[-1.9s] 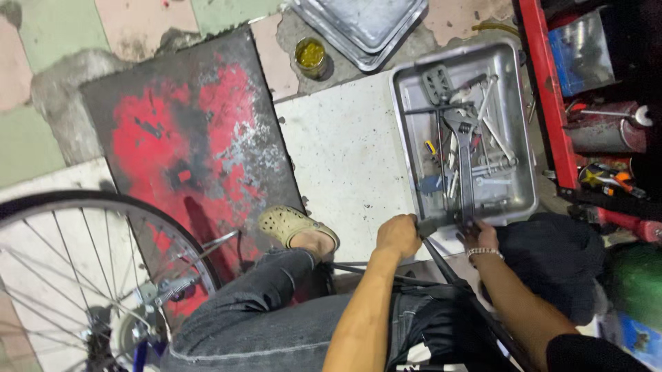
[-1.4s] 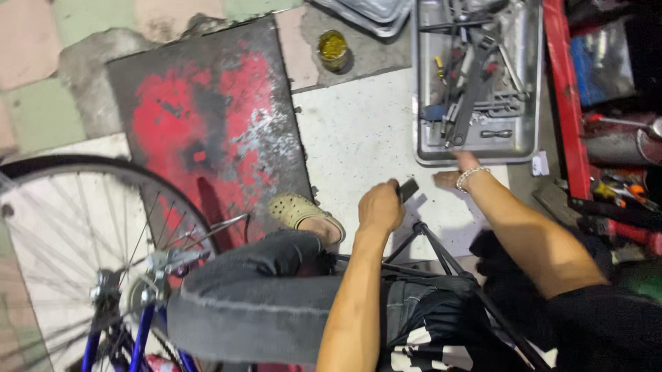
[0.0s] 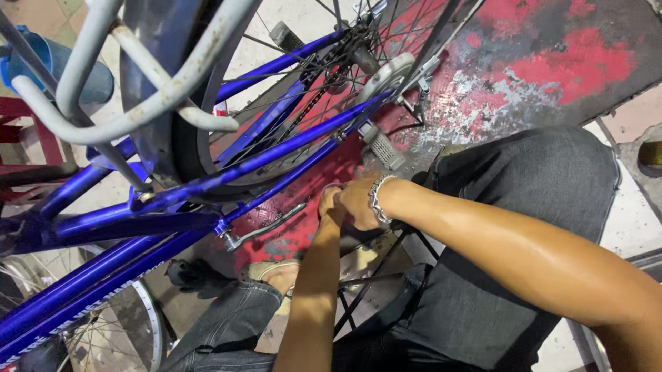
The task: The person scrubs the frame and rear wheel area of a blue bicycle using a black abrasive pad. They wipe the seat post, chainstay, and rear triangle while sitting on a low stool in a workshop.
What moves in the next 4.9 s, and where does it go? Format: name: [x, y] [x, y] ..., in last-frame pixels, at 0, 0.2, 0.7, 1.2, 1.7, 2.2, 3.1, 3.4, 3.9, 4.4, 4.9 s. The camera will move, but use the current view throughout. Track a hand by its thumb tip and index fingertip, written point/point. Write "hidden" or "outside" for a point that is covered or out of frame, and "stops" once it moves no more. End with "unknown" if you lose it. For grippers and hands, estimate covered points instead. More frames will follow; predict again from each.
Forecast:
black abrasive pad: hidden hidden [351, 212] [310, 277] [185, 223] hidden hidden [192, 200] [204, 204] [190, 189] [198, 212]
left hand: [353, 192]/[348, 191] [351, 192]/[345, 189] [347, 216]/[344, 210] [310, 291]/[270, 274] [207, 233]/[162, 228] [222, 242]/[160, 242] [240, 229]/[171, 219] [248, 215]/[189, 209] [239, 215]/[197, 203] [241, 213]/[186, 201] [203, 212]/[180, 191]
right hand: [362, 221]/[349, 205] [364, 220]/[357, 208] [348, 216]/[356, 199] [304, 253]/[288, 225] [260, 226]/[229, 208] [264, 215]/[256, 179] [268, 203]/[261, 167] [265, 208]/[255, 170] [260, 211]/[247, 169] [256, 210]/[247, 165] [259, 209]/[253, 169]

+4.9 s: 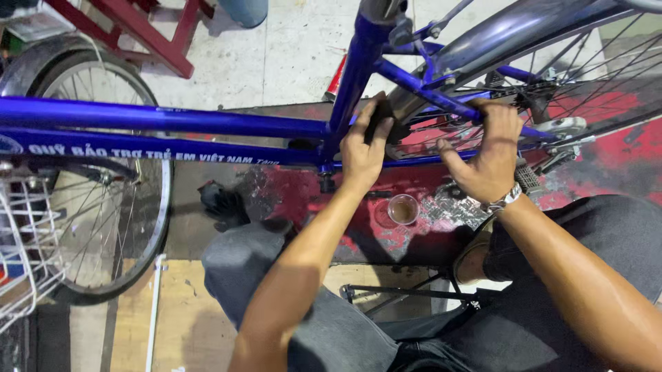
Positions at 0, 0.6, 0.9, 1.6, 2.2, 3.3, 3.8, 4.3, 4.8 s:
black abrasive pad: [381, 119] [387, 120] [393, 126] [389, 126] [386, 122] [388, 118] [392, 121] [389, 121] [389, 113]
left hand: [390, 120]/[379, 96] [401, 125]/[384, 107] [398, 125]/[386, 107] [398, 125]/[384, 106] [400, 120]/[385, 106] [405, 122]/[392, 104] [403, 122]/[395, 106] [399, 121]/[391, 104] [400, 117]/[393, 102]
right hand: [441, 141]/[473, 106] [445, 138]/[467, 114] stops

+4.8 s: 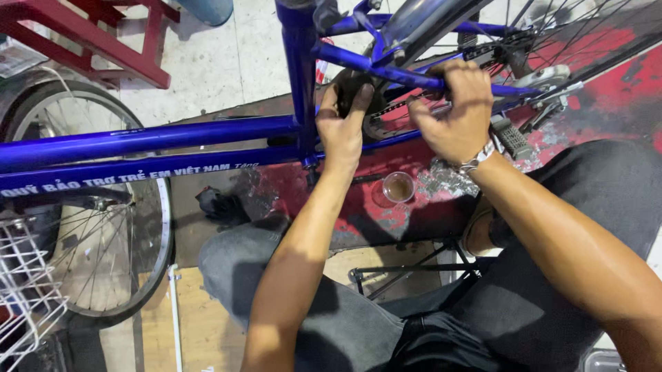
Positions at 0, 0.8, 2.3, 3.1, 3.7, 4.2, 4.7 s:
black abrasive pad: [354, 91] [352, 89] [351, 97] [347, 97] [326, 100] [338, 79] [333, 91]
left hand: [365, 93]/[357, 78] [366, 89]/[355, 73] [366, 93]/[352, 71] [370, 119]/[338, 92] [339, 115]/[319, 87] [347, 105]/[325, 79] [342, 108]/[322, 82]
right hand: [415, 104]/[434, 80] [417, 99]/[437, 71] [417, 97]/[435, 70] [391, 154]/[392, 131] [402, 160]/[405, 143] [387, 128]/[385, 108] [382, 85]/[386, 83]

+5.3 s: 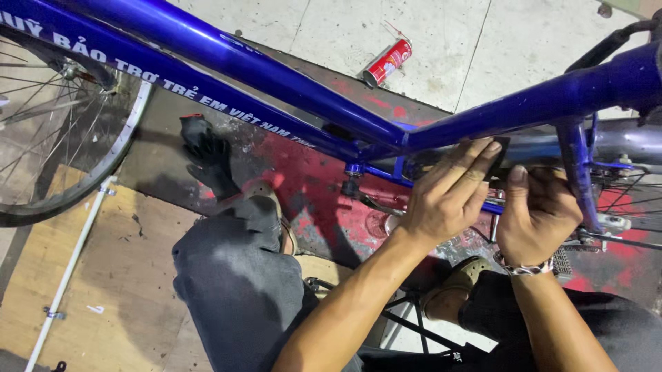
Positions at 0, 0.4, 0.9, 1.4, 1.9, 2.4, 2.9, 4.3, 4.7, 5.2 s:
black abrasive pad: [499, 153] [487, 152] [512, 134] [495, 143] [504, 138] [505, 144] [515, 141] [510, 136] [524, 139] [519, 136]
left hand: [485, 173]/[496, 139] [480, 166]/[491, 133] [513, 174]/[501, 128] [510, 179]/[486, 127] [514, 176]/[492, 124] [511, 172]/[488, 119] [517, 183]/[496, 130] [513, 175]/[498, 124] [518, 179]/[505, 126] [516, 174]/[505, 120]
right hand: [517, 173]/[517, 176] [516, 165]/[515, 167] [509, 164]/[508, 165] [506, 167]/[510, 158] [504, 162]/[507, 158] [505, 163]/[507, 157] [506, 162]/[510, 155] [501, 163]/[507, 164] [509, 165]/[513, 160] [501, 162]/[508, 164]

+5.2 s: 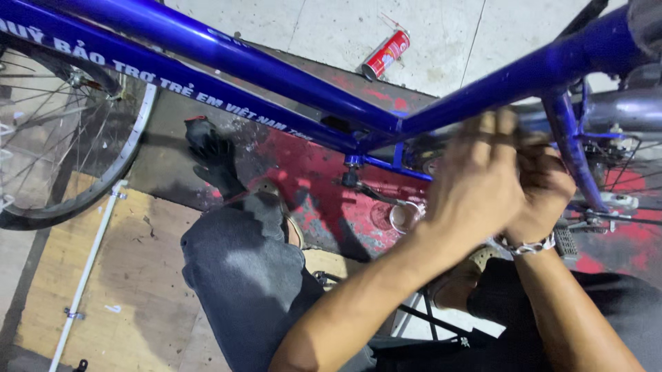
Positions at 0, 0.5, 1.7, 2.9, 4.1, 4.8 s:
black abrasive pad: [517, 124] [516, 127] [509, 123] [479, 115] [476, 113] [489, 117]
left hand: [515, 163]/[502, 108] [518, 161]/[507, 107] [511, 158]/[495, 105] [477, 116]/[474, 88] [490, 125]/[480, 69] [480, 134]/[476, 54]
right hand: [502, 152]/[510, 153] [507, 152]/[509, 159] [503, 148]/[509, 148] [506, 114]/[527, 115] [500, 103]/[523, 107] [503, 116]/[516, 121]

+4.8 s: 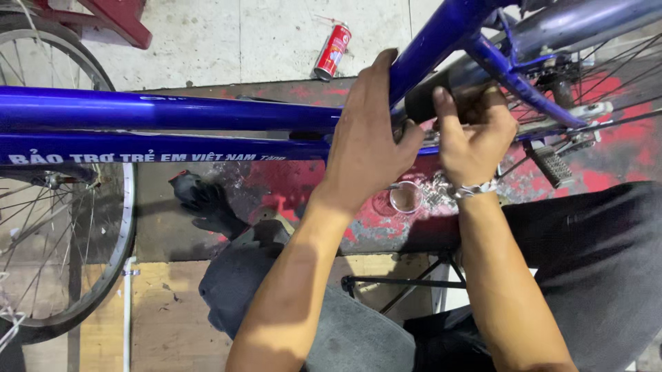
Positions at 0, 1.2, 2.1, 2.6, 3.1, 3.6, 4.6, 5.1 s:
black abrasive pad: [424, 101] [424, 123] hidden hidden hidden hidden [411, 118] hidden
left hand: [423, 120]/[389, 46] [424, 142]/[407, 113] [437, 134]/[427, 115] [470, 122]/[464, 109] [424, 134]/[424, 126] [422, 135]/[416, 119] [424, 127]/[416, 100] [459, 115]/[459, 97]
right hand: [443, 90]/[457, 90] [454, 173]/[456, 181] [502, 136]/[533, 131] [503, 146]/[535, 133] [503, 147]/[535, 135] [518, 143]/[543, 125] [525, 135]/[545, 115] [527, 137]/[543, 115]

